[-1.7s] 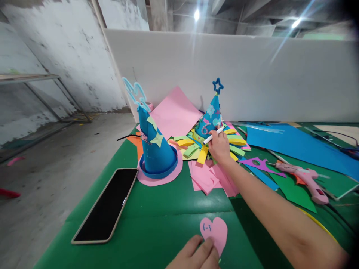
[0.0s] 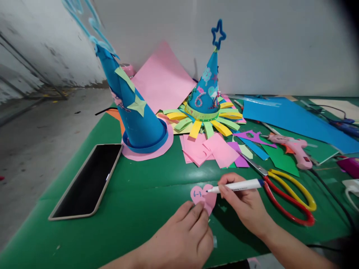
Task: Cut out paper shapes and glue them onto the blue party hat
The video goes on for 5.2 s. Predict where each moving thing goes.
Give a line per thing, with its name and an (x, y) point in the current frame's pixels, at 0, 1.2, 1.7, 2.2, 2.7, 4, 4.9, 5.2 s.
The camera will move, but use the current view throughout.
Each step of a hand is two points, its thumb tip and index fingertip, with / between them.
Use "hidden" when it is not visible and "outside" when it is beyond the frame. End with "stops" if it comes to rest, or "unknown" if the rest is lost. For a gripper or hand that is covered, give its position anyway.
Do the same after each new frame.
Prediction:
white marker with blue end: (236, 187) (230, 185) (229, 188) (228, 189) (228, 188) (235, 189) stops
left hand: (210, 241)/(208, 230) (208, 229)/(205, 227) (209, 235)/(206, 230) (207, 233)/(206, 229) (209, 234)/(206, 229) stops

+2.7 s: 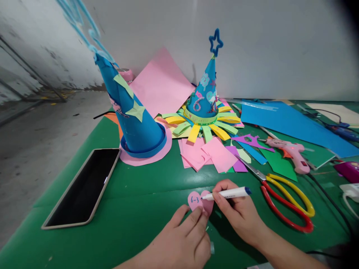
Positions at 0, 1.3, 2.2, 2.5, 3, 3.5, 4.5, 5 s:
white marker with blue end: (227, 194) (233, 195) (232, 195) (233, 195) (232, 195) (231, 196) (235, 194) (234, 194)

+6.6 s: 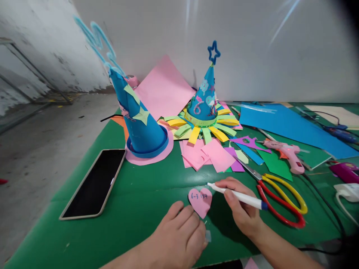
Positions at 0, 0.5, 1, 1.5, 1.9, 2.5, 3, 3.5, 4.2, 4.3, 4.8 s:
pink paper heart: (200, 201) (200, 203) (200, 202) (200, 202) (199, 198) (202, 176) (194, 173) (194, 172) (195, 186) (195, 188) (196, 191)
white marker with blue end: (238, 196) (240, 195) (231, 187) (215, 185) (217, 181) (223, 163) (223, 163) (217, 168) (214, 184) (223, 183) (222, 190)
left hand: (207, 240)/(205, 230) (207, 246)/(207, 234) (204, 236)/(206, 224) (203, 235)/(204, 223) (204, 235)/(204, 223) (200, 188)/(204, 193) (193, 178)/(195, 189) (194, 179)/(195, 187) (203, 218)/(202, 213) (201, 219)/(202, 216) (200, 222)/(203, 220)
right hand: (225, 192)/(218, 187) (227, 189)/(222, 184) (219, 190)/(219, 181) (208, 195)/(203, 180) (207, 191)/(204, 176) (211, 169)/(213, 154) (212, 164)/(212, 155) (204, 172)/(207, 164) (206, 188)/(203, 179) (212, 187)/(208, 174) (209, 192)/(206, 191)

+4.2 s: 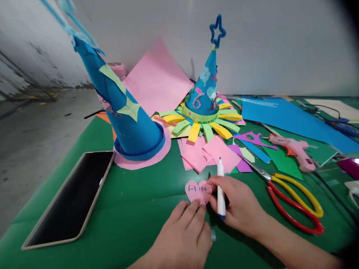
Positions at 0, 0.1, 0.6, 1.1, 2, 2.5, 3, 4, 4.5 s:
white marker with blue end: (221, 189) (234, 189) (232, 197) (228, 199) stops
left hand: (210, 233)/(209, 225) (208, 234)/(208, 228) (208, 237)/(210, 234) (209, 241)/(209, 237) (212, 242)/(210, 238) stops
right hand: (212, 195)/(208, 184) (221, 194)/(215, 178) (217, 200)/(213, 199) (213, 202)/(210, 199) (213, 203)/(210, 199) (212, 203)/(209, 199) (213, 200)/(210, 199) (212, 203)/(209, 199) (212, 204)/(209, 200)

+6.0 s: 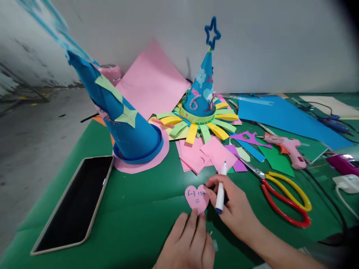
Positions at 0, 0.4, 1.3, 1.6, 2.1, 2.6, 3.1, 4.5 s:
pink paper heart: (197, 198) (198, 199) (224, 175) (220, 174) (197, 185) (211, 210) (212, 207) (204, 201)
white marker with blue end: (222, 188) (218, 186) (261, 176) (255, 173) (237, 176) (234, 180) (229, 183) (226, 190)
clear marker cap: (215, 245) (215, 245) (206, 200) (207, 196) (206, 196) (204, 192) (205, 194) hidden
left hand: (207, 239)/(207, 237) (209, 240)/(209, 235) (201, 209)/(204, 204) (200, 198)/(200, 184) (199, 187)/(198, 187) (199, 209)/(207, 211) (201, 204)/(209, 206) (202, 203)/(206, 202)
right hand: (210, 192)/(209, 185) (208, 192)/(207, 180) (238, 174)/(246, 163) (236, 171)/(243, 160) (224, 177)/(223, 165) (230, 172)/(229, 182) (225, 174)/(223, 184) (213, 187)/(209, 194)

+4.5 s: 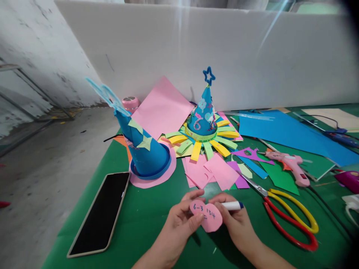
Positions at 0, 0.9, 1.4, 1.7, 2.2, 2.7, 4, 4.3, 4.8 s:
pink paper heart: (207, 214) (203, 207) (188, 198) (190, 199) (192, 198) (189, 198) (145, 183) (143, 191) (147, 194)
white marker with blue end: (227, 206) (228, 197) (219, 179) stops
left hand: (205, 216)/(209, 216) (202, 210)/(204, 198) (189, 197)/(190, 192) (190, 200)/(191, 197) (188, 198)/(186, 203) (185, 198)/(181, 204) (143, 187)/(143, 184) (140, 192)/(140, 190) (143, 195)/(144, 199)
right hand: (215, 203)/(212, 209) (222, 191)/(218, 196) (228, 189)/(224, 186) (206, 201)/(206, 191) (196, 201)/(199, 185) (197, 198)/(197, 193) (179, 163)/(180, 148) (121, 142)/(142, 106) (117, 136)/(111, 111)

